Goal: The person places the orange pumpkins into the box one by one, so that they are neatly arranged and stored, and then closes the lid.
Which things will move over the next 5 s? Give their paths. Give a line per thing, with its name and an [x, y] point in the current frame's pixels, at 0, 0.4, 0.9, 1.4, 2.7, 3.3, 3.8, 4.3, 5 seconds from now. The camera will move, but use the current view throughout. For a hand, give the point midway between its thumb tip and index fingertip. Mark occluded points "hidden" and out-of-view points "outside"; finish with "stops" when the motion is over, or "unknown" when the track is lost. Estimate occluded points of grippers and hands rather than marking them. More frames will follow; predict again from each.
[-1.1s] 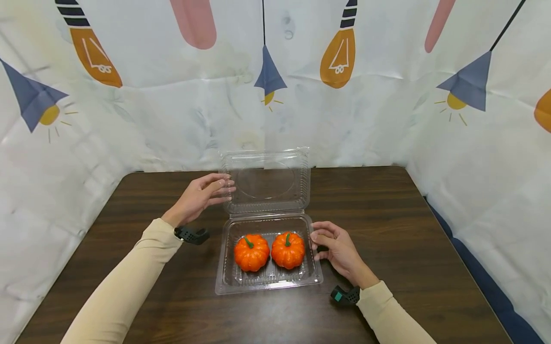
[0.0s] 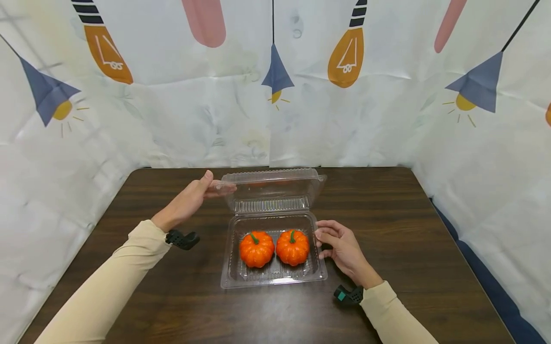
clear plastic clamshell box: [274, 225] [273, 230] [272, 236] [273, 237] [272, 242] stops
left hand: [215, 181] [213, 189] [224, 209] [226, 220] [227, 245] [227, 252] [227, 252] [227, 250] [218, 244]
right hand: [309, 231] [309, 231] [309, 232] [309, 231] [311, 231] [314, 245] [311, 269] [308, 280] [305, 282]

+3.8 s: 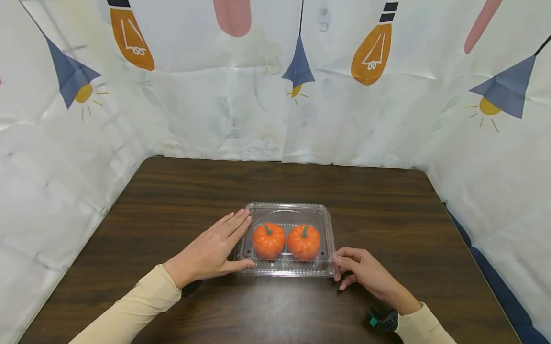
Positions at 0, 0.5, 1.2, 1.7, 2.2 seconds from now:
left hand: [243, 244] [243, 243] [234, 236] [223, 260] unknown
right hand: [326, 266] [322, 277] stops

